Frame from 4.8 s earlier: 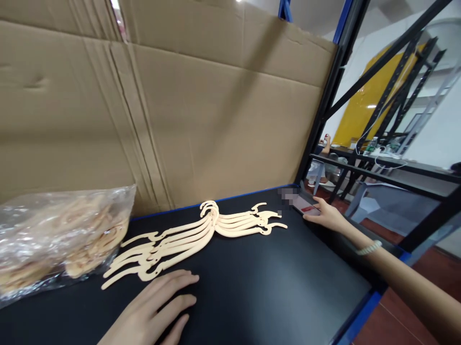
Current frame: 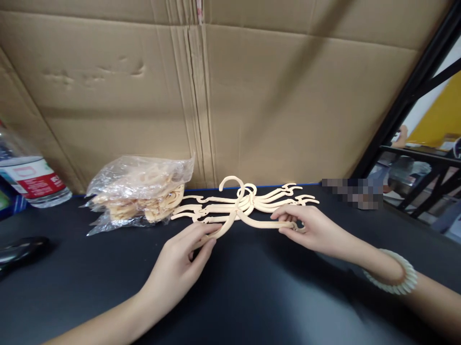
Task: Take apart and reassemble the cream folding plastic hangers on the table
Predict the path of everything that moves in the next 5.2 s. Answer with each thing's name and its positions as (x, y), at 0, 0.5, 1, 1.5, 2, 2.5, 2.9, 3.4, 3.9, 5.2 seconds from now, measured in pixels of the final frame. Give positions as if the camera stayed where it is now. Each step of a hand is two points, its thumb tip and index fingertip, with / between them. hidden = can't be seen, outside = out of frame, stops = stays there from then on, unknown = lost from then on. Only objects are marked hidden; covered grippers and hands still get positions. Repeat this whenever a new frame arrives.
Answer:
cream folding plastic hanger: (237, 211) (231, 206) (230, 205) (238, 251) (233, 264) (236, 262) (237, 264) (237, 272) (237, 260) (236, 257)
left hand: (214, 240)/(222, 229) (212, 231)/(212, 228) (214, 232)/(214, 226) (213, 227)/(203, 211) (225, 239)/(220, 224) (229, 246)/(227, 236) (231, 250)/(232, 237) (233, 253)/(227, 236) (216, 266)/(231, 253) (208, 237)/(211, 236)
right hand: (283, 226)/(275, 224) (291, 209)/(288, 208) (282, 213)/(273, 199) (276, 220)/(271, 210) (270, 272)/(249, 250) (267, 293)/(239, 249) (267, 302)/(237, 251) (263, 308)/(251, 282) (263, 269)/(249, 244) (280, 211)/(283, 215)

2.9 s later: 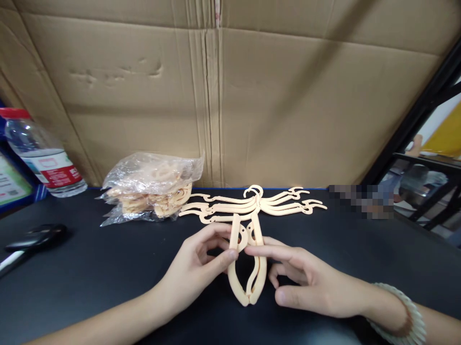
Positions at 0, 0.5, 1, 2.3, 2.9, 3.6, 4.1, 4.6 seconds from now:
cream folding plastic hanger: (246, 263) (245, 272) (244, 261) stops
cream folding plastic hanger: (260, 208) (260, 208) (260, 208) (263, 206) (273, 193) (259, 199) (257, 205) (256, 205)
left hand: (240, 249)/(240, 236) (241, 252)/(235, 235) (223, 263)/(238, 252) (216, 235)/(219, 234) (214, 230)/(208, 202) (216, 228)/(218, 207) (214, 221)/(215, 230) (214, 220)/(214, 234)
right hand: (275, 302)/(246, 250) (270, 308)/(259, 282) (269, 271)/(256, 244) (287, 214)/(290, 218) (293, 209)/(292, 207) (287, 220)/(280, 217) (292, 215)/(281, 212) (294, 209)/(296, 208)

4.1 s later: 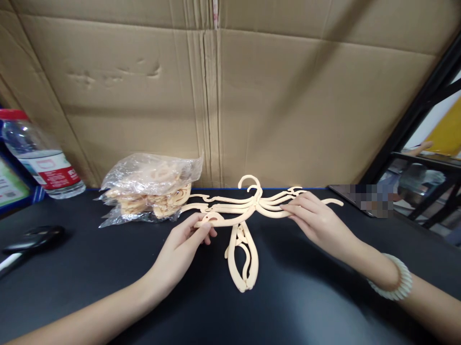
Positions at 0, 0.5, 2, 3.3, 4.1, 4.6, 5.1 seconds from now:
cream folding plastic hanger: (243, 256) (243, 256) (243, 256) (243, 256) (243, 256) (243, 256) (233, 252)
cream folding plastic hanger: (256, 205) (255, 205) (246, 264) (250, 247) (254, 244) (248, 251) (268, 232)
left hand: (214, 221)/(214, 230) (213, 220)/(213, 234) (227, 234)/(223, 243) (237, 268)/(243, 251) (233, 283)/(250, 240) (230, 278)/(247, 237) (225, 283)/(249, 250)
right hand: (291, 215)/(281, 212) (293, 208)/(295, 207) (277, 244)/(276, 239) (279, 279)/(254, 244) (287, 285)/(253, 237) (284, 294)/(251, 248) (284, 242)/(261, 220)

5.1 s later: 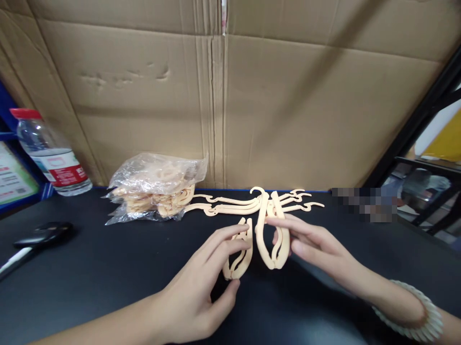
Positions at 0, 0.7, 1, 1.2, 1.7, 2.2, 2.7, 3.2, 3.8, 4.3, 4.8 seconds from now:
cream folding plastic hanger: (238, 251) (236, 244) (234, 242) (233, 241) (233, 245) (230, 248) stops
cream folding plastic hanger: (274, 233) (264, 248) (260, 245) (259, 243) (261, 249) stops
cream folding plastic hanger: (260, 205) (260, 205) (260, 205) (260, 205) (260, 205) (263, 207) (269, 207) (294, 184) (259, 208) stops
left hand: (230, 282)/(254, 251) (233, 278)/(255, 270) (233, 273)/(255, 265) (231, 271)/(254, 266) (221, 245)/(232, 247) (217, 239)/(227, 245) (217, 231)/(223, 238) (213, 228)/(216, 214) (222, 237)/(233, 218) (221, 230)/(227, 217) (223, 230)/(228, 217)
right hand: (288, 243)/(265, 221) (273, 278)/(262, 259) (273, 275)/(261, 262) (272, 271)/(261, 258) (295, 214)/(289, 209) (291, 217)/(287, 212) (291, 217)/(291, 217) (304, 200)/(306, 198) (292, 224)/(280, 218) (295, 214)/(299, 213) (304, 207)/(296, 202)

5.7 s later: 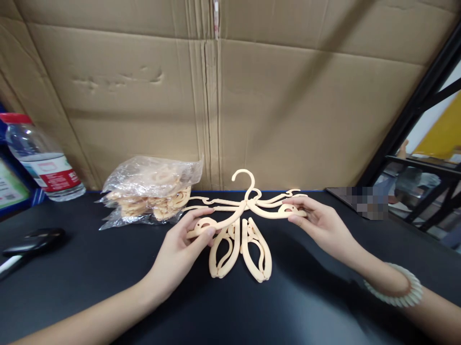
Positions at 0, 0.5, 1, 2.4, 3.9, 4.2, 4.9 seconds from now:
cream folding plastic hanger: (225, 250) (225, 250) (225, 250) (228, 241) (215, 235) (215, 236) (215, 242)
cream folding plastic hanger: (256, 250) (256, 250) (256, 250) (255, 252) (240, 241) stops
cream folding plastic hanger: (245, 203) (248, 255) (246, 265) (291, 239) (268, 239) stops
cream folding plastic hanger: (256, 202) (256, 202) (256, 202) (256, 202) (256, 202) (259, 207) (279, 184)
left hand: (217, 226)/(214, 212) (221, 231)/(218, 229) (233, 248)/(229, 240) (235, 275)/(251, 256) (220, 238)/(225, 236) (220, 239)/(224, 240) (210, 226)/(205, 205)
right hand: (289, 214)/(283, 203) (284, 222)/(285, 214) (273, 293)/(244, 254) (284, 224)/(274, 219) (289, 213)/(280, 201) (287, 213)/(284, 214) (299, 201)/(294, 199)

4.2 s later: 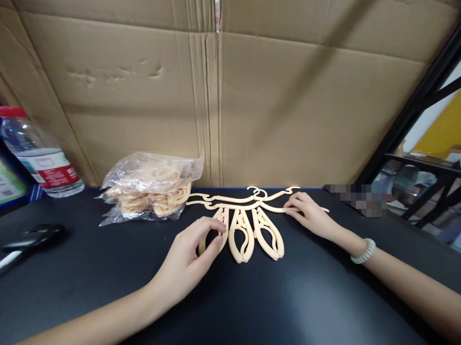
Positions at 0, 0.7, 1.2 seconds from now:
cream folding plastic hanger: (259, 203) (281, 180) (259, 197)
left hand: (221, 235)/(225, 236) (211, 222)/(206, 201) (221, 244)/(228, 206)
right hand: (287, 210)/(284, 211) (299, 198)/(295, 196) (290, 212)/(281, 208)

